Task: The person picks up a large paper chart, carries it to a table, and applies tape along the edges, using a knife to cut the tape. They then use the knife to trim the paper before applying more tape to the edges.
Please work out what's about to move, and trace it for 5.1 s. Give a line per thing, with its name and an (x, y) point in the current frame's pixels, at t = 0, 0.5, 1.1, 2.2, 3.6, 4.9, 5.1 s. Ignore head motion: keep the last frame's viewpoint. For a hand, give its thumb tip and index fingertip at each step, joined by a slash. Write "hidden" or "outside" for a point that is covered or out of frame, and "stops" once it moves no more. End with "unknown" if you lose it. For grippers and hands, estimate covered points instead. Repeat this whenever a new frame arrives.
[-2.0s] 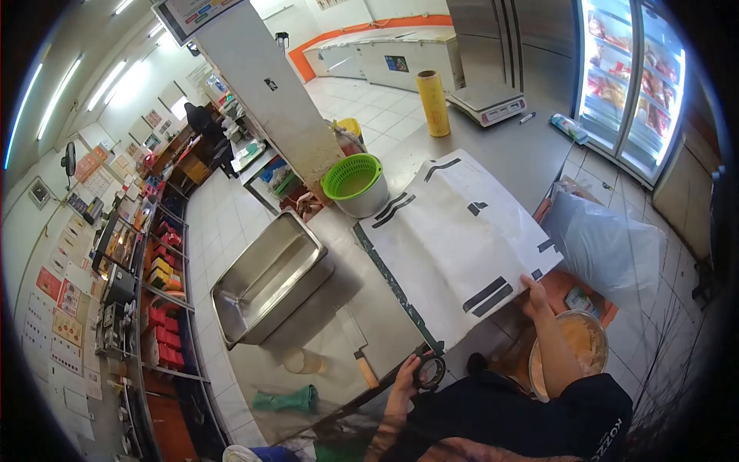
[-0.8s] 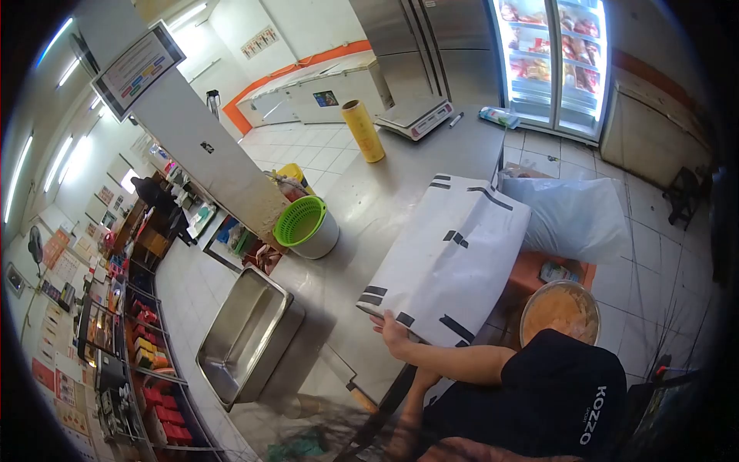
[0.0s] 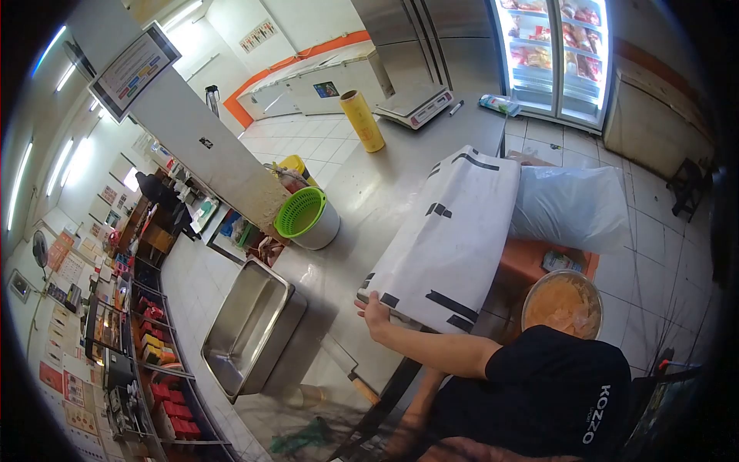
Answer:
large white paper chart with tape strips: (445, 240) (419, 227) (415, 204) (443, 282) (413, 76) (426, 246) (423, 244)
roll of dark green tape: hidden (440, 353) (377, 287) (362, 384) (306, 126) (357, 356) (369, 360)
left hand: (456, 346)/(452, 335) (431, 316)/(432, 311) (356, 242)/(368, 251) (374, 361)/(374, 364) (288, 92)/(299, 94) (350, 334)/(352, 337) (360, 340)/(362, 342)
right hand: (373, 290)/(367, 294) (387, 327)/(370, 322) (469, 173)/(457, 176) (485, 347)/(484, 345) outside (429, 336)/(424, 340) (415, 344)/(415, 353)

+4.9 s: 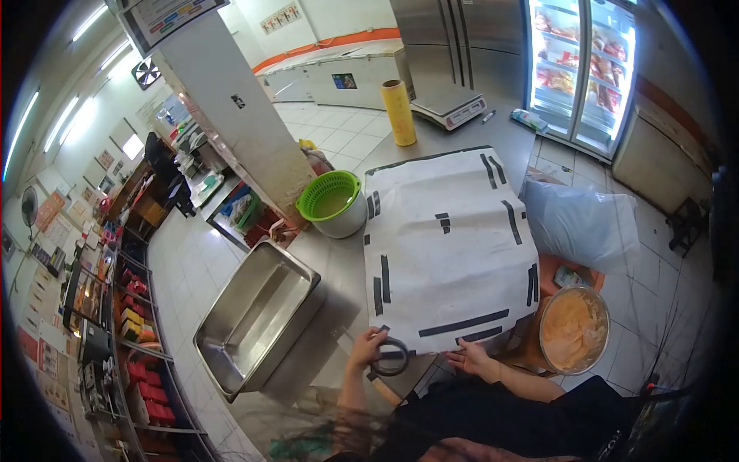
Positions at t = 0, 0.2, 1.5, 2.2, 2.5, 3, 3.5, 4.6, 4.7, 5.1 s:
roll of dark green tape: (389, 357) (404, 362) (379, 352) (375, 284) (371, 262) (374, 250) (370, 254) (363, 278) (363, 282) (362, 301)
left hand: (384, 332)/(384, 335) (396, 340)/(397, 342) (391, 347)/(375, 336) (383, 278)/(374, 278) (381, 256)/(372, 255) (383, 244)/(375, 246) (378, 247)/(369, 249) (379, 272)/(371, 263) (378, 275)/(371, 267) (374, 295)/(371, 289)
right hand: (459, 339)/(452, 343) (448, 346)/(444, 356) (398, 292)/(399, 289) (374, 169)/(376, 168) (368, 166)/(370, 166) (370, 170)/(371, 170) (369, 171)/(370, 169) (370, 201)/(370, 194) (369, 204)/(370, 197) (369, 218)/(370, 196)

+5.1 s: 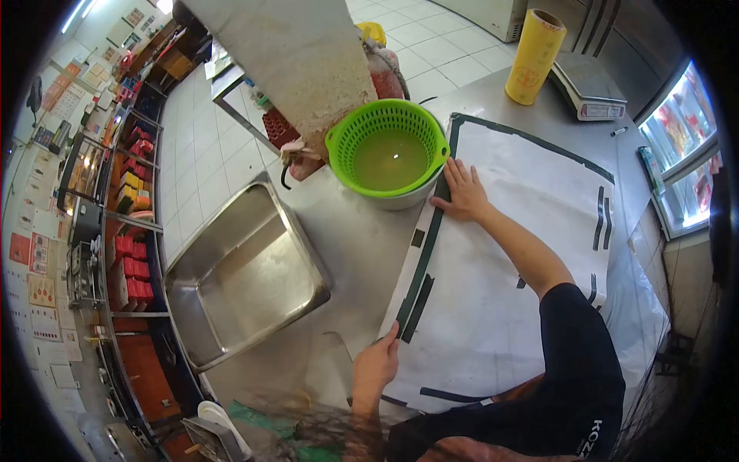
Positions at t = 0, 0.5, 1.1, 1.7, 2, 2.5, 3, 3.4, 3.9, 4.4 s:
roll of dark green tape: (378, 341) (364, 367) (349, 394) (352, 388) (346, 402) (366, 426) (370, 421) (359, 438) (363, 444) hidden
left hand: (397, 343)/(396, 326) (381, 367)/(383, 351) (374, 379)/(376, 364) (378, 379)/(381, 363) (372, 387)/(374, 372) (366, 404)/(369, 407) (363, 405)/(364, 405) (351, 426)/(356, 421) (362, 437)/(367, 429) (366, 449)/(369, 441)
right hand: (434, 199)/(449, 163) (425, 241)/(441, 206) (420, 257)/(430, 224) (396, 323)/(401, 287) (384, 345)/(389, 310) (379, 358)/(382, 355) (378, 420)/(365, 405) (376, 418)/(367, 404) (332, 421)/(335, 410) (344, 418)/(344, 413)

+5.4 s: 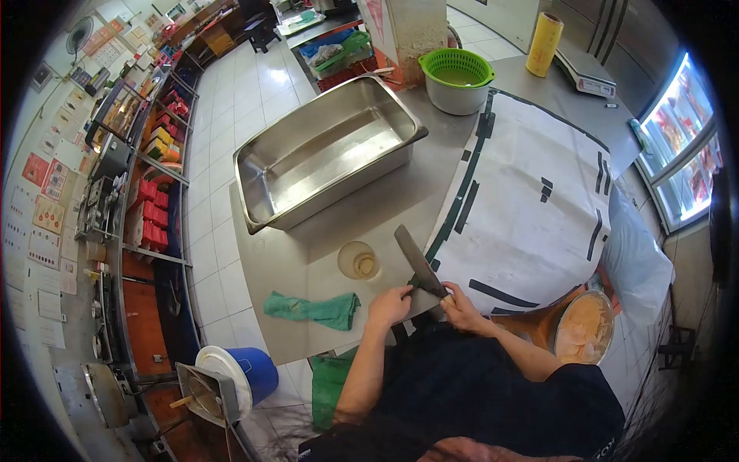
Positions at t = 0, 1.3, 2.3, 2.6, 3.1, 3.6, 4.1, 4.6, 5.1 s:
large white paper chart with tape strips: (531, 199) (531, 199) (531, 199) (531, 199) (524, 202) (532, 190) (536, 184) (526, 192) (529, 193)
roll of dark green tape: hidden (394, 314) (413, 315) (435, 303) (432, 267) (444, 209) (448, 181) (454, 169) (487, 219)
knife with wooden handle: (421, 266) (426, 256) (420, 182) (442, 127) stops
left hand: (408, 297)/(409, 289) (392, 307)/(392, 291) (409, 306)/(411, 295) (423, 295)/(423, 283) (417, 250)/(426, 249) (435, 191)/(441, 194) (441, 162)/(447, 165) (444, 156)/(448, 152) (480, 213)/(476, 198)
right hand: (442, 305)/(442, 287) (447, 294)/(447, 276) (415, 214)/(424, 202) (490, 284)/(499, 267) (573, 271)/(573, 270) (574, 267)/(570, 269) (574, 261)/(571, 262) (547, 275)/(542, 278) (514, 266)/(526, 245)

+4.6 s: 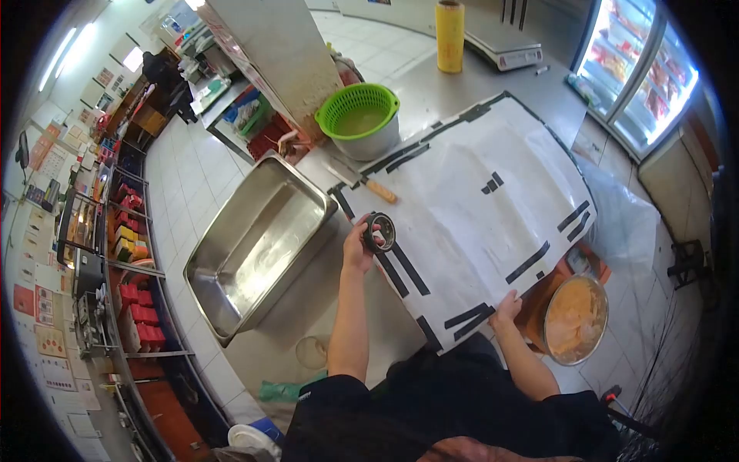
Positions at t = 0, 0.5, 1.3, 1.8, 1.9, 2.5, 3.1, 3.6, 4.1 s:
roll of dark green tape: (379, 232) (420, 284) (428, 320) (427, 319) (431, 314) (399, 275) (378, 253) (377, 254) (396, 285)
left hand: (364, 224)/(369, 215) (409, 285)/(404, 265) (414, 323)/(409, 309) (410, 309)/(405, 301) (402, 297)/(400, 289) (344, 184)/(343, 181) (334, 187)/(334, 184) (335, 188)/(333, 182) (340, 172)/(337, 173)
right hand: (515, 289)/(512, 291) (460, 321)/(469, 297) (447, 337)/(441, 334) (441, 342)/(438, 333) (439, 335)/(437, 326) (388, 277)/(389, 276) (370, 255)/(373, 254) (369, 255)/(373, 254) (388, 286)/(390, 289)

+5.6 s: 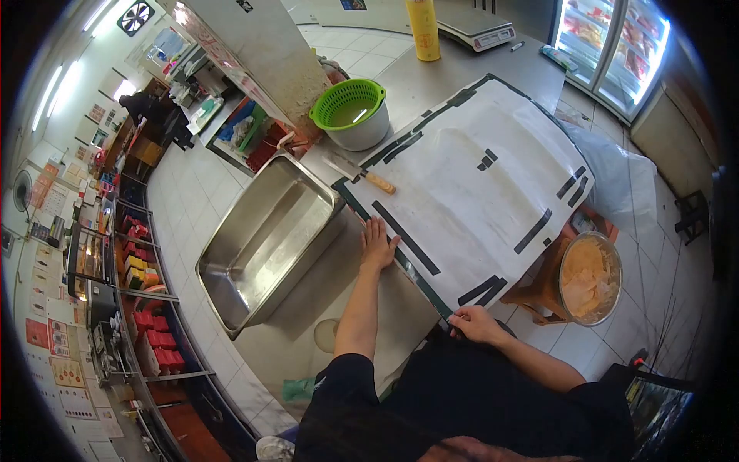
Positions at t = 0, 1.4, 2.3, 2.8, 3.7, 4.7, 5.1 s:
roll of dark green tape: (455, 328) (461, 338) (463, 342) (460, 343) (471, 341) stops
knife with wooden handle: (361, 173) (361, 173) (361, 173) (361, 173) (367, 171) (494, 313) (454, 335)
left hand: (398, 237)/(379, 218) (426, 261)/(416, 235) (452, 316)/(448, 277) (451, 321)/(440, 305) (461, 333)/(455, 336) (465, 334)/(457, 335) (469, 333)/(461, 335)
right hand: (451, 318)/(451, 324) (458, 331)/(461, 341) (458, 332)/(460, 341) (458, 336)/(459, 342) (378, 183)/(379, 170) (508, 311)/(506, 300) (489, 323)/(486, 313)

